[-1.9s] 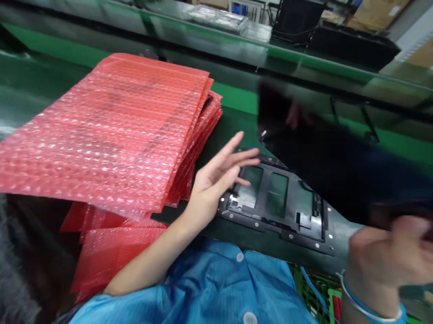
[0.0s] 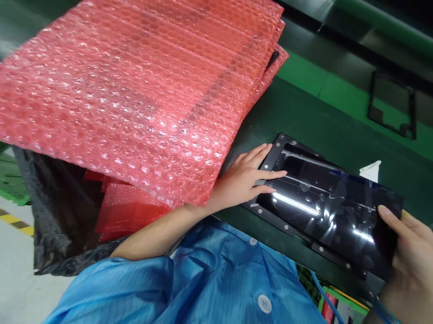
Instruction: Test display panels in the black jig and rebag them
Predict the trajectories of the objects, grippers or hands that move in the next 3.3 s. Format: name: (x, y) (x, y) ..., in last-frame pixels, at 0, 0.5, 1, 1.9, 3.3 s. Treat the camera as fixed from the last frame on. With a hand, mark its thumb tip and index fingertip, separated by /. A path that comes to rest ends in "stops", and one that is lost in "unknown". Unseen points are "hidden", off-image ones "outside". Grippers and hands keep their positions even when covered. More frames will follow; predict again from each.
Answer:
display panel with flex cable: (332, 209) (328, 202) (326, 196) (396, 220) hidden
left hand: (272, 189)/(286, 175) (305, 218)/(313, 197) (350, 260)/(352, 240) (366, 164)/(366, 146) (256, 179)/(301, 151)
right hand: (370, 205)/(370, 208) (384, 193)/(389, 214) (353, 185)/(381, 199) (413, 188)/(383, 200) unknown

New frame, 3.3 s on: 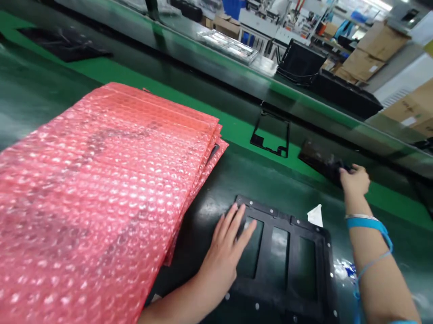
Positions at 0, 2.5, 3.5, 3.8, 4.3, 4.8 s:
display panel with flex cable: hidden (130, 158) (83, 163) hidden (283, 310) (269, 274)
left hand: (222, 249)/(255, 222) outside (33, 164)/outside unknown

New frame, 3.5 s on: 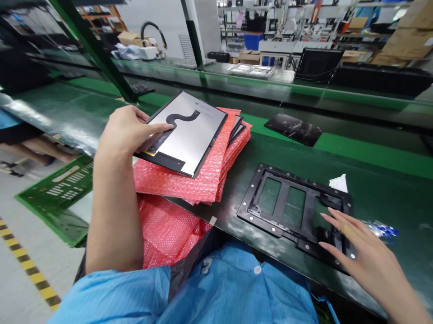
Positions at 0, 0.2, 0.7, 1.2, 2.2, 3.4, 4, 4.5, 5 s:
display panel with flex cable: (181, 131) (151, 99) (287, 200) (285, 201) (297, 184) (309, 213) (314, 214) (309, 212) (295, 206)
left hand: (170, 127)/(152, 127) (142, 113)/(119, 106) (273, 193)/(266, 183) (281, 192)/(274, 181) (292, 176)/(288, 163) (259, 199)/(263, 176) (258, 199)/(267, 189) (260, 200)/(267, 192) (294, 229)/(305, 213)
right hand: (325, 241)/(322, 215) (332, 236)/(326, 216) (341, 212)/(338, 208) (331, 209)/(327, 210) (317, 233)/(299, 203) (341, 208)/(343, 212) (340, 209)/(347, 208) (332, 204)/(345, 208) (347, 193)/(364, 212)

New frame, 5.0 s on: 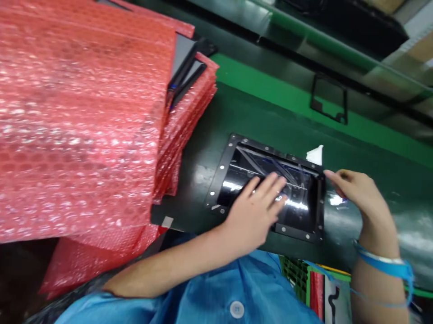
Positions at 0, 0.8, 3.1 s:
display panel with flex cable: (271, 187) (264, 182) (321, 69)
thin black plastic frame: (329, 99) (329, 99) (276, 69)
left hand: (272, 217)/(283, 198) (294, 172)/(291, 156) (243, 167)/(257, 143)
right hand: (323, 171)/(334, 189) (323, 165)/(328, 175) (252, 85)/(257, 81)

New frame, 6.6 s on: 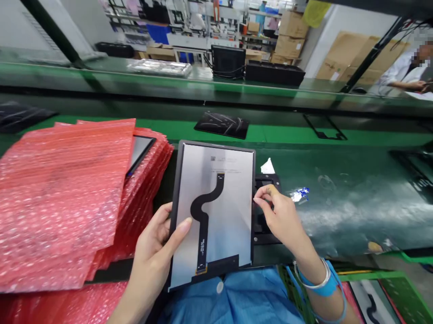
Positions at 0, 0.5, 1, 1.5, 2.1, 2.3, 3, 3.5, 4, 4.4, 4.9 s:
display panel with flex cable: (213, 212) (221, 204) (268, 161) (239, 214) (238, 216) (238, 216) (236, 212) (235, 209) (237, 207) (240, 203) (239, 199)
left hand: (197, 219)/(186, 206) (204, 203)/(204, 190) (189, 199)/(191, 177) (202, 221)/(196, 193) (205, 222)/(201, 196) (203, 221)/(208, 203) (205, 219)/(211, 207) (261, 243)/(265, 222) (277, 230)/(282, 220) (248, 179)/(247, 171) (198, 166)/(193, 181)
right hand: (258, 199)/(257, 203) (300, 195)/(300, 189) (294, 180)/(297, 173) (269, 202)/(275, 193) (267, 201)/(273, 194) (266, 201)/(274, 193) (271, 198)/(282, 199) (271, 182)/(289, 188) (268, 184)/(286, 186) (273, 170)/(279, 185) (278, 165)/(279, 182)

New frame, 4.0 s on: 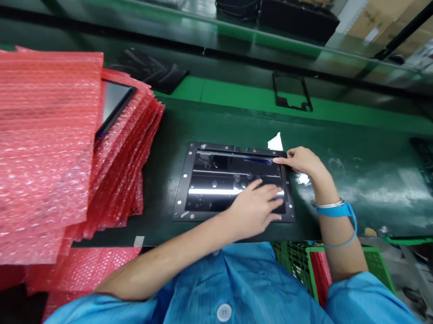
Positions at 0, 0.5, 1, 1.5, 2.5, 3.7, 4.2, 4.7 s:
display panel with flex cable: (235, 183) (240, 179) (240, 176) (226, 145) (158, 71) stops
pink bubble wrap bag: (44, 140) (44, 140) (44, 140) (44, 140) (44, 140) outside (77, 280) outside
thin black plastic frame: (292, 92) (292, 92) (292, 92) (292, 92) (250, 85) (238, 198) stops
left hand: (276, 209)/(282, 199) (251, 154)/(251, 144) (190, 132)/(184, 150) unknown
right hand: (271, 160)/(291, 164) (283, 145)/(284, 162) (294, 140)/(287, 160) (281, 136)/(280, 149) (241, 92)/(248, 89) unknown

